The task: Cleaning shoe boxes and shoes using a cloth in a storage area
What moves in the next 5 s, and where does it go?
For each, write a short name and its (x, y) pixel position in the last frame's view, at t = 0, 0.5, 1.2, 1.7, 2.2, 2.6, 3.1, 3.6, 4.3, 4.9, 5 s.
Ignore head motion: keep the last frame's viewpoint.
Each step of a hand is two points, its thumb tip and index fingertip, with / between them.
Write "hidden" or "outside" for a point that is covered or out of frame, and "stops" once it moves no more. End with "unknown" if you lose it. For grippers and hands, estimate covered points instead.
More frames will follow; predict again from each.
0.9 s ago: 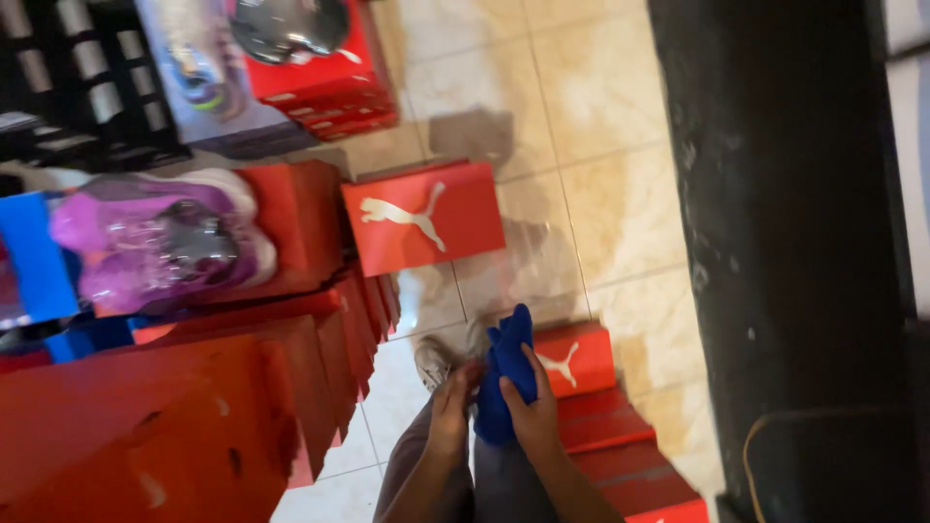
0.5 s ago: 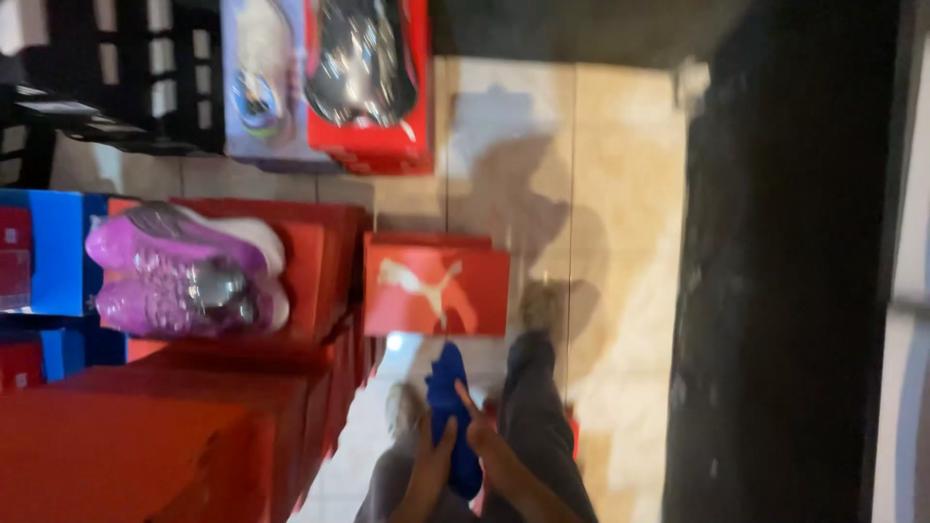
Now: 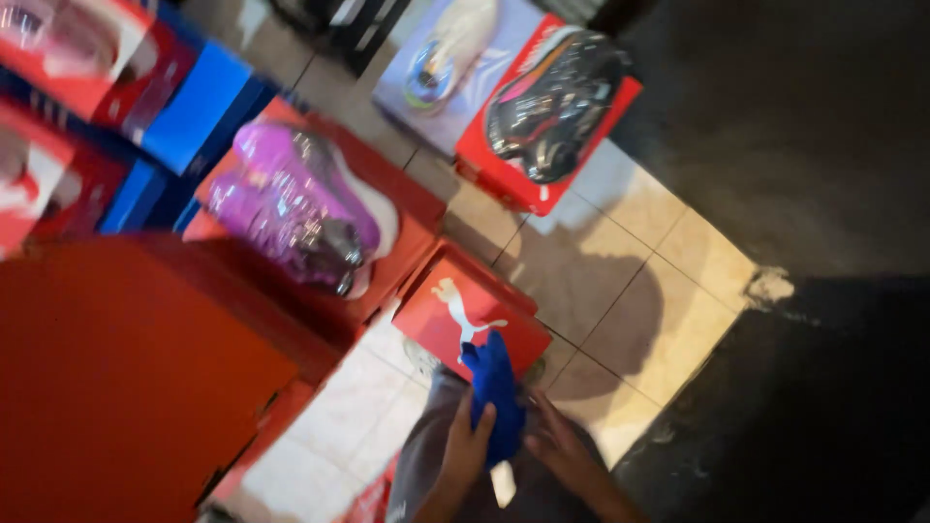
blue cleaning cloth: (496, 395) (486, 357) (437, 319) (429, 322) (421, 337) (474, 364) (479, 376) (465, 374) (455, 323) (431, 305) (441, 289)
left hand: (491, 410)/(482, 386) (491, 369)/(469, 361) (505, 366)/(491, 372) (477, 371)/(478, 395) (484, 389)/(478, 405) (484, 379)/(481, 408) (487, 377)/(484, 412) (483, 394)/(473, 411) (496, 400)/(486, 417) stops
right hand: (527, 443)/(535, 392) (521, 389)/(488, 332) (464, 337)/(426, 324) (466, 333)/(432, 339) (415, 360)/(403, 350) (464, 402)/(455, 384) (476, 410)/(465, 394) (473, 393)/(456, 404) (460, 339)/(438, 353) (403, 320)/(403, 293) (413, 308)/(415, 281)

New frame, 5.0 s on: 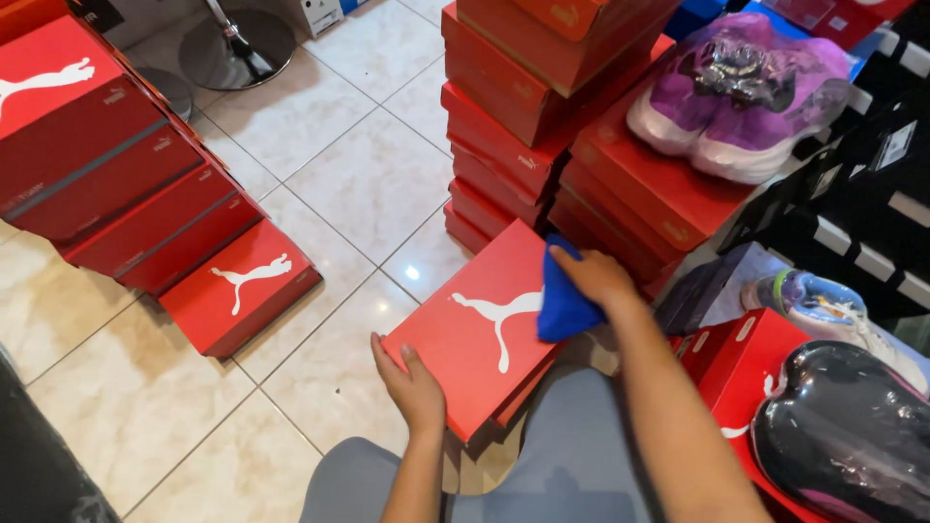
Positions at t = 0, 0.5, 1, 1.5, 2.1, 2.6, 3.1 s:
blue cleaning cloth: (567, 295) (515, 337) (535, 363) (580, 339) (517, 410) (513, 422) (575, 434)
left hand: (405, 350)/(376, 336) (407, 346)/(370, 330) (451, 328)/(447, 320) (484, 293)/(464, 279) (487, 289)/(466, 284) (487, 286)/(469, 283) (486, 344)/(497, 336)
right hand: (557, 250)/(574, 265) (481, 379)/(472, 332) (507, 379)/(568, 336) (582, 321)/(602, 326) (523, 391)/(543, 394) (501, 416)/(510, 396) (606, 412)/(579, 383)

